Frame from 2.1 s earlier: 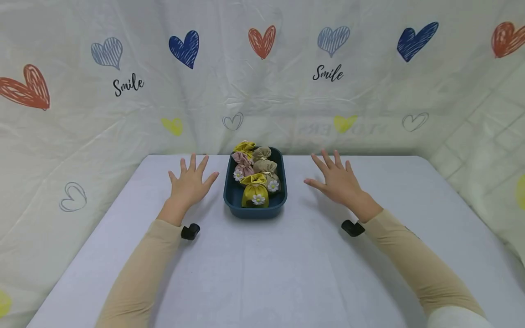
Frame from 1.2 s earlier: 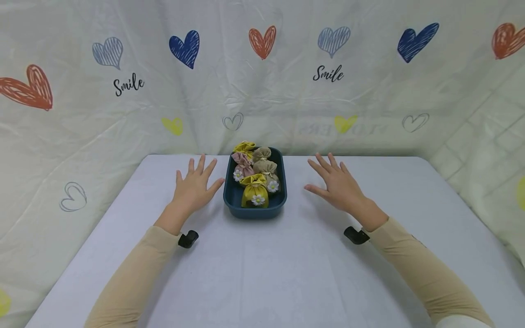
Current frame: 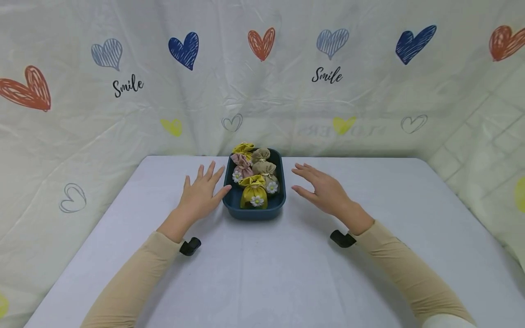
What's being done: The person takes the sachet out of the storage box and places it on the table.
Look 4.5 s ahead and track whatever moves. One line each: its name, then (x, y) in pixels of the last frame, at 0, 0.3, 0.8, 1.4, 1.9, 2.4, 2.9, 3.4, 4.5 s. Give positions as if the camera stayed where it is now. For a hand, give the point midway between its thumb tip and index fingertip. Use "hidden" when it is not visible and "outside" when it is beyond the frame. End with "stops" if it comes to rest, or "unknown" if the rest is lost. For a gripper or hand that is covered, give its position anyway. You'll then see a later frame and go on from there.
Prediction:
right hand: (300, 180) (292, 181) (281, 181) (271, 179) (267, 181) (266, 184) (265, 188) (262, 194) (261, 197)

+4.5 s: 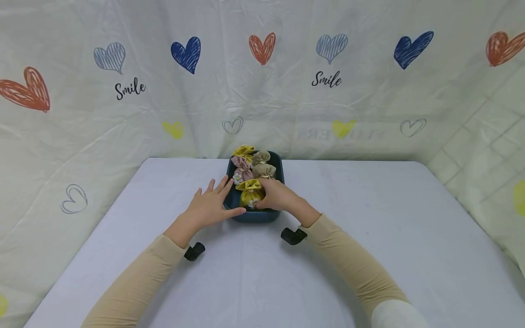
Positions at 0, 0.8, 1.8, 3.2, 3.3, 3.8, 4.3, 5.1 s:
yellow sachet with white flower: (251, 195) (250, 193) (254, 188) (274, 180) (276, 180) (286, 178) (298, 175) (316, 167)
right hand: (261, 199) (261, 197) (265, 184) (288, 176) (290, 176) (300, 175) (312, 172) (329, 165)

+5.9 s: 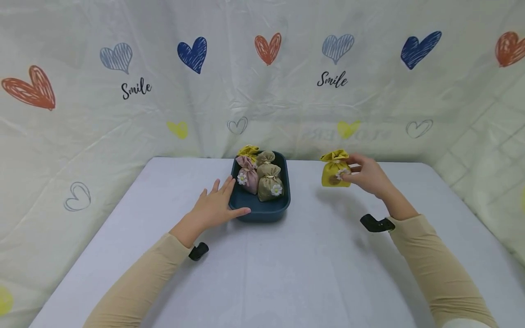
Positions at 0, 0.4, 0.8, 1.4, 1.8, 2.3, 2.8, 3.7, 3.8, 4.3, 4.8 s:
yellow sachet with white flower: (335, 169) (341, 171) (347, 170) (354, 172) (354, 175) (359, 177) (361, 176) (360, 175) stops
right hand: (349, 169) (354, 170) (361, 167) (367, 170) (368, 172) (373, 173) (375, 173) (373, 173) (373, 173) (376, 177) (380, 179)

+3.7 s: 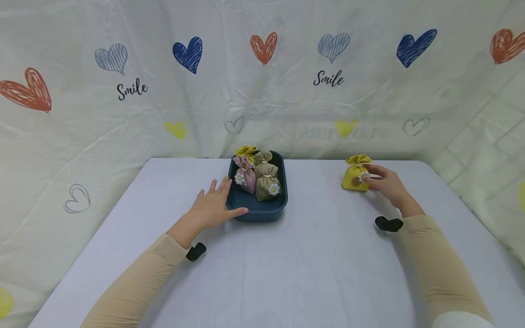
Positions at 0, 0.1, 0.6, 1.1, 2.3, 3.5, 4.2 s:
right hand: (370, 171) (370, 171) (373, 176) (377, 177) (368, 168) (315, 168) (294, 168)

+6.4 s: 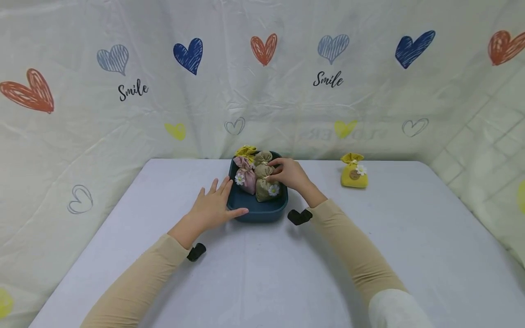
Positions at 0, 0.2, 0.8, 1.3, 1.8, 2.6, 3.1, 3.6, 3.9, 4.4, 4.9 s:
beige sachet with white flower: (267, 183) (266, 182) (266, 179) (266, 173) (270, 170) (285, 172) (298, 173) (308, 174) (315, 176) (327, 177) (339, 177)
right hand: (273, 172) (273, 172) (274, 167) (275, 159) (281, 156) (295, 156) (309, 159) (319, 160) (326, 162) (340, 163) (354, 164)

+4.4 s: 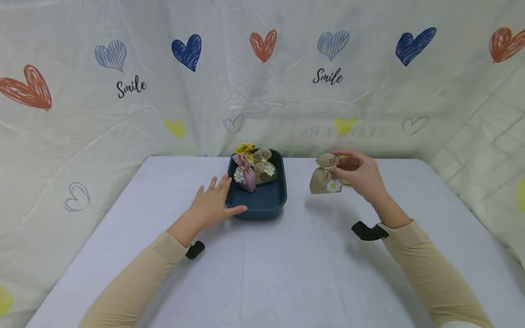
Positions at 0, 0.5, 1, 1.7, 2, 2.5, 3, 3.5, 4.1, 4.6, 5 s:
beige sachet with white flower: (326, 175) (338, 175) (350, 175) (365, 177) (370, 178) (380, 179) (387, 178) stops
right hand: (339, 161) (353, 162) (363, 162) (381, 162) (387, 165) (395, 166) (401, 166) stops

